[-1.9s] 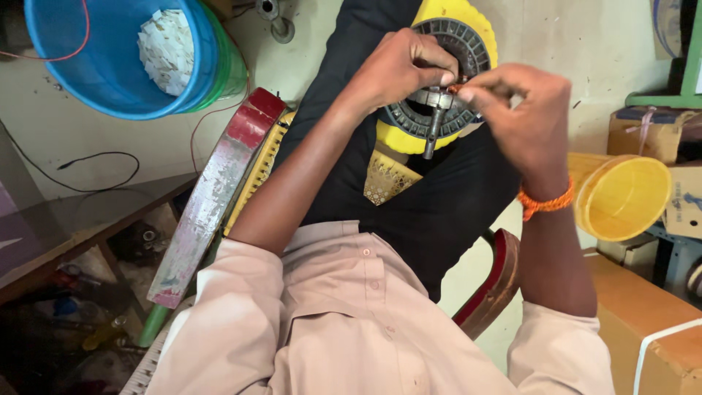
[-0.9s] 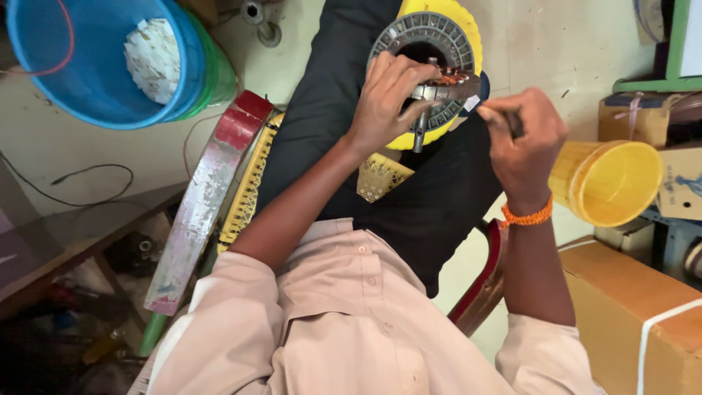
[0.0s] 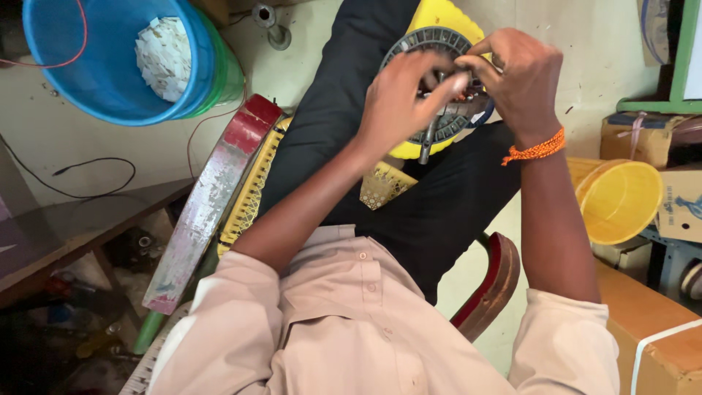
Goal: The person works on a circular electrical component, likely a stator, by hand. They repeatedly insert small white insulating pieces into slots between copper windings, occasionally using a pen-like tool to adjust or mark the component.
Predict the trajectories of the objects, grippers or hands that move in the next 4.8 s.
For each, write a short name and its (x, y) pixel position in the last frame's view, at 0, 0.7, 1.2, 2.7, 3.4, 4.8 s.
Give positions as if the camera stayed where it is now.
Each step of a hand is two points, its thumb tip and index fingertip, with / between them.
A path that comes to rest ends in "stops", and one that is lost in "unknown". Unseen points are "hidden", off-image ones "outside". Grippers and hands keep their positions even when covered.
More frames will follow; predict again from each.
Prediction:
thin pen-like tool: (483, 64) (473, 126) (435, 152) (488, 82) (440, 152) (483, 64)
left hand: (458, 83)/(445, 67) (442, 85)/(453, 76) (449, 85)/(450, 71) (451, 79)/(461, 68) (440, 133)/(447, 83) (453, 79)/(458, 71)
right hand: (462, 61)/(482, 58) (457, 121)/(464, 115) (438, 152)/(437, 155) (465, 78)/(473, 75) (439, 154)/(436, 146) (463, 59)/(477, 58)

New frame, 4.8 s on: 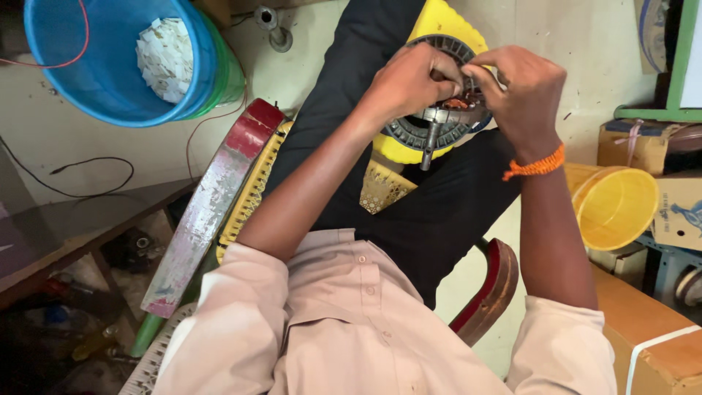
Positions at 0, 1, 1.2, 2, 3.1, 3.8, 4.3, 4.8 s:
thin pen-like tool: (486, 75) (429, 163) (455, 168) (495, 83) (461, 138) (439, 164) (476, 152) (489, 95)
left hand: (455, 88)/(461, 80) (446, 90)/(449, 82) (438, 140)/(449, 93) (447, 125)/(443, 93) (442, 99)/(451, 87) (445, 102)/(445, 87) (437, 125)/(438, 102) (439, 122)/(439, 98)
right hand: (466, 69)/(480, 68) (432, 164)/(430, 161) (449, 166)/(447, 162) (480, 76)/(486, 80) (449, 143)/(450, 139) (440, 165)/(438, 163) (479, 146)/(480, 144) (475, 91)/(475, 89)

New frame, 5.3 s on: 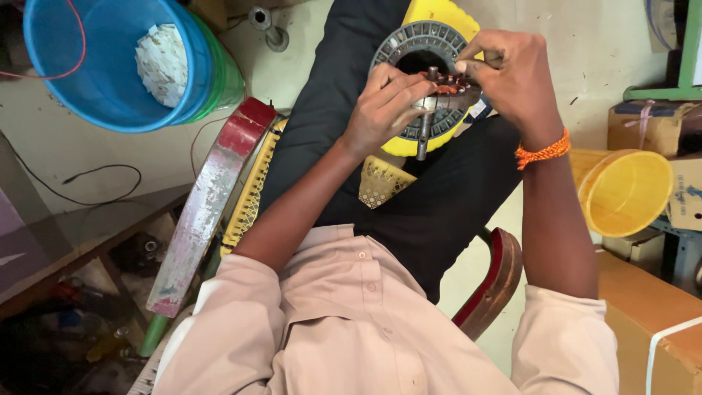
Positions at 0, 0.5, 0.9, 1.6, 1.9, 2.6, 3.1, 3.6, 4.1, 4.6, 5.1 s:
thin pen-like tool: (483, 61) (479, 50) (471, 100) (435, 139) (478, 149) (504, 76) (480, 41) (467, 112) (439, 146) (518, 144) (497, 51)
left hand: (428, 110)/(432, 82) (448, 72)/(451, 58) (430, 80)/(440, 67) (430, 86)/(433, 60) (429, 118)/(434, 83) (431, 110)/(427, 80) (455, 67)/(450, 42) (432, 78)/(442, 70) (434, 80)/(442, 66) (437, 114)/(435, 79) (440, 116)/(435, 76)
right hand: (463, 65)/(467, 61) (464, 49)/(465, 44) (450, 100)/(456, 94) (421, 135)/(422, 131) (468, 138)/(467, 140) (480, 70)/(487, 69) (459, 41)/(473, 36) (451, 112)/(456, 102) (430, 140)/(427, 134) (497, 129)/(503, 125) (474, 44)/(479, 45)

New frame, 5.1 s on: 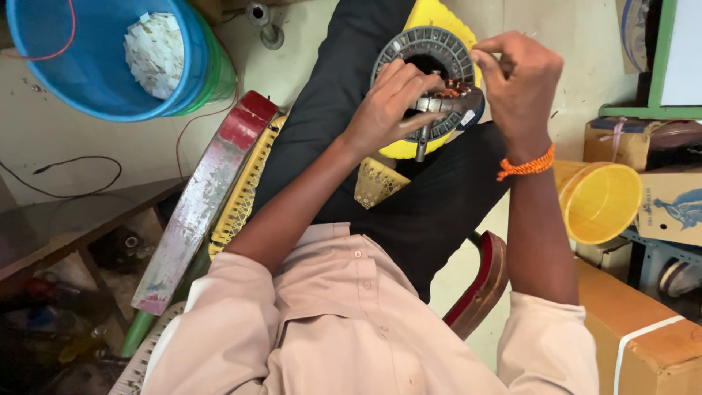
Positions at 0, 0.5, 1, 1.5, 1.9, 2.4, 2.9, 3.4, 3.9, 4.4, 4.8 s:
thin pen-like tool: (498, 60) (480, 72) (452, 137) (460, 157) (499, 116) (509, 93) (483, 61) (457, 132) (477, 156) (499, 85) (479, 58)
left hand: (441, 118)/(440, 80) (447, 80)/(455, 73) (435, 86)/(445, 77) (445, 121)/(448, 76) (440, 116)/(434, 85) (444, 110)/(437, 79) (454, 72)/(460, 60) (434, 85)/(443, 75) (438, 117)/(444, 83) (439, 116)/(436, 88) (460, 78)/(448, 58)
right hand: (476, 53)/(481, 54) (460, 71)/(474, 68) (443, 127)/(444, 124) (456, 146)/(455, 144) (479, 103)/(486, 103) (486, 83)/(492, 88) (462, 58)/(476, 57) (439, 127)/(446, 122) (463, 146)/(466, 144) (478, 76)/(486, 77) (460, 56)/(471, 53)

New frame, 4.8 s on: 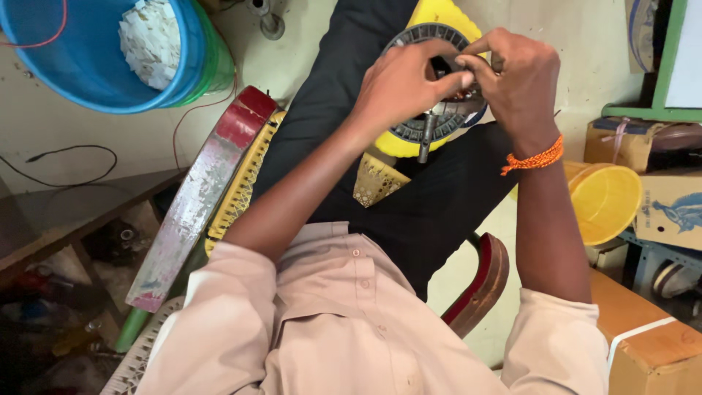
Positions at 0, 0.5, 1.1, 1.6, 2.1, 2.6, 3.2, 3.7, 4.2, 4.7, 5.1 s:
thin pen-like tool: (483, 61) (463, 128) (443, 147) (501, 133) (496, 64) (478, 109) (446, 155) (510, 127) (488, 60) (479, 94) (470, 138)
left hand: (462, 81)/(451, 59) (438, 86)/(449, 74) (448, 118)/(451, 82) (438, 120)/(444, 86) (452, 108)/(449, 60) (443, 84)/(452, 79) (445, 118)/(449, 79) (436, 119)/(435, 88) (452, 106)/(444, 68) (442, 84)/(453, 74) (438, 87)/(449, 76)
right hand: (463, 58)/(474, 56) (443, 125)/(452, 118) (434, 142)/(437, 139) (484, 120)/(489, 124) (473, 59)/(482, 57) (457, 110)/(463, 105) (437, 152)/(441, 147) (489, 114)/(495, 116) (471, 56)/(481, 52) (461, 93)/(470, 89) (451, 132)/(453, 127)

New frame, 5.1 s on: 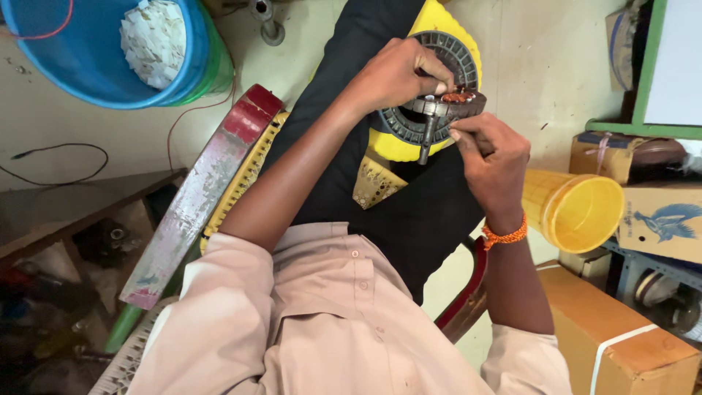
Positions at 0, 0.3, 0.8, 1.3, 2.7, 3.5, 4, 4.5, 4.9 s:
thin pen-like tool: (472, 136) (434, 149) (514, 133) (505, 84) (461, 128) (444, 152) (502, 132) (491, 76) (488, 90)
left hand: (440, 89)/(451, 79) (447, 94)/(452, 76) (441, 119)/(442, 89) (447, 119)/(447, 80) (437, 89)/(445, 78) (445, 91)/(454, 77) (441, 119)/(443, 89) (458, 110)/(451, 78) (454, 87)/(461, 76)
right hand: (454, 130)/(456, 126) (431, 146)/(431, 142) (490, 123)/(497, 124) (487, 77)/(491, 78) (447, 124)/(451, 118) (439, 147)/(439, 144) (481, 117)/(489, 121) (472, 69)/(481, 70) (467, 87)/(479, 85)

